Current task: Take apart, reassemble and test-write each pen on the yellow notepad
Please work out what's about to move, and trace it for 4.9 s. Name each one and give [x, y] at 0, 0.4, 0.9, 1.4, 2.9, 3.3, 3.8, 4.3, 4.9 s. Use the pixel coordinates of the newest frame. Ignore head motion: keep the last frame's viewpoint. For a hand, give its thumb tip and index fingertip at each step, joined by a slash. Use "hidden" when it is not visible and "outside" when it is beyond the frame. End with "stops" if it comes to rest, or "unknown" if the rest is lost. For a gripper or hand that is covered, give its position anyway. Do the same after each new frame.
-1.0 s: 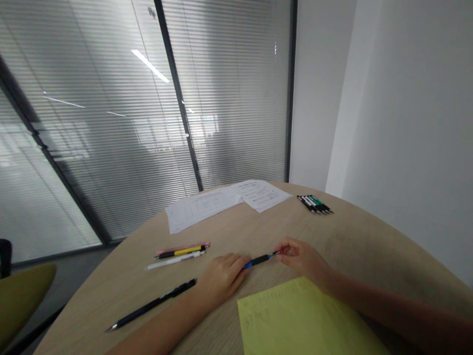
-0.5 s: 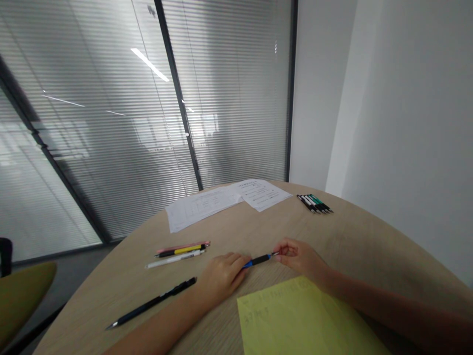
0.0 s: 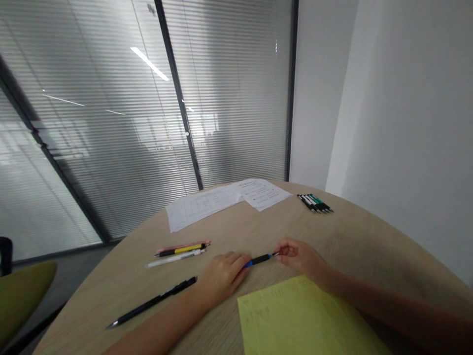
right hand: [276, 260]/[275, 255] [274, 262]/[273, 260] [275, 258]/[283, 274] [275, 264]/[269, 253] [279, 268]/[279, 268] [280, 272]/[276, 265] stops

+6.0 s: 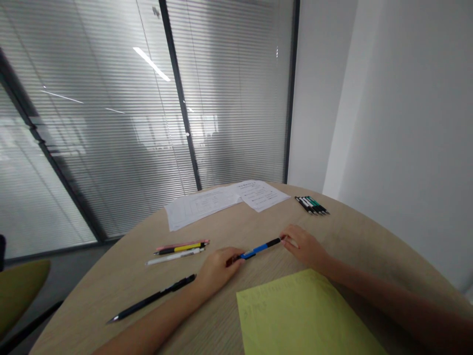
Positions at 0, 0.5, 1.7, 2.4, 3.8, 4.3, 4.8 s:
blue mechanical pencil with black grip: [259, 248] [256, 258] [292, 224] [279, 247] [283, 258] stops
yellow notepad sheet: [296, 319] [296, 319] [290, 308] stops
left hand: [241, 260]/[245, 256] [248, 262]/[248, 268] outside/[303, 330] outside/[303, 337] stops
right hand: [284, 240]/[280, 239] [260, 259]/[248, 252] [294, 192]/[303, 212] [277, 222]/[270, 243] [261, 269]/[266, 271] stops

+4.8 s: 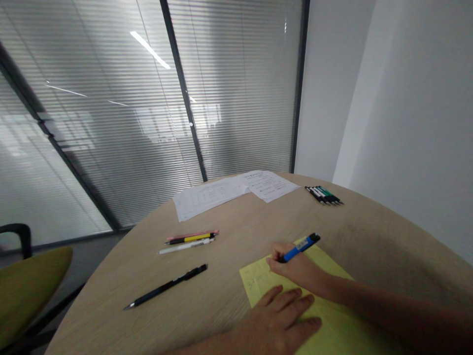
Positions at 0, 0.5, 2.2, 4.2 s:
blue mechanical pencil with black grip: [296, 250] [299, 247] [312, 207] [304, 192]
right hand: [273, 260]/[278, 263] [273, 257]/[278, 259] [296, 199]/[292, 183] [300, 194]/[302, 194]

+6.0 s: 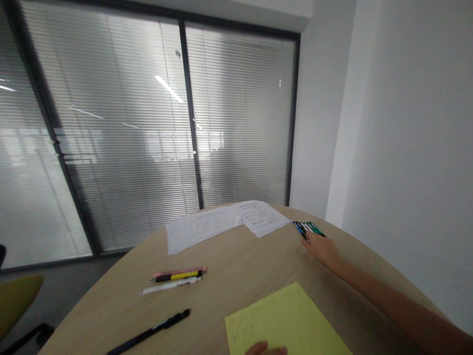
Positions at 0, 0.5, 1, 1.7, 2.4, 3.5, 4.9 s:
white pen: [171, 285] [171, 285] [171, 285] [187, 290] [226, 292] [185, 288] [173, 290]
yellow and black mechanical pencil: [176, 277] [176, 277] [176, 277] [176, 277] [176, 277] [176, 277] [186, 276]
right hand: [303, 239]/[306, 241] [282, 309]/[279, 313] [283, 311]/[279, 316] [282, 310]/[279, 315] [274, 298]/[273, 307] [263, 272]/[257, 276] [262, 275]/[256, 279]

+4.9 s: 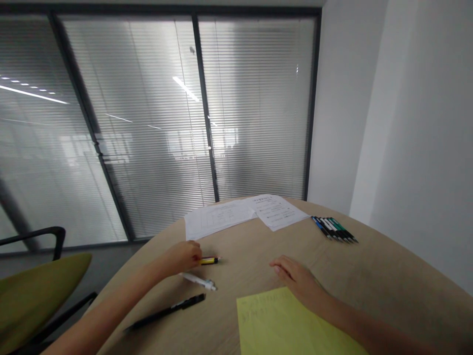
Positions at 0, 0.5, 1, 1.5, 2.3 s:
yellow and black mechanical pencil: [200, 261] [252, 237] [267, 237] [257, 238] [253, 242]
left hand: [197, 260]/[199, 267] [247, 236]/[246, 221] [239, 205]/[241, 233] [235, 205]/[236, 230] [235, 208]/[233, 230]

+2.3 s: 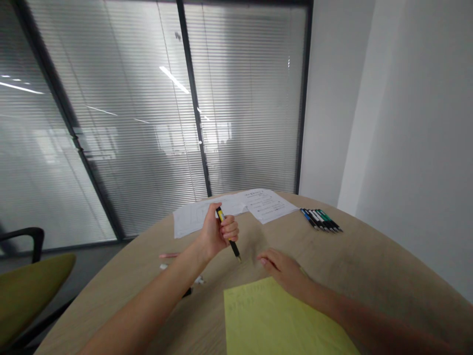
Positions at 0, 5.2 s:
yellow and black mechanical pencil: [228, 234] [285, 241]
right hand: [263, 260]/[257, 264] [270, 222]/[266, 221]

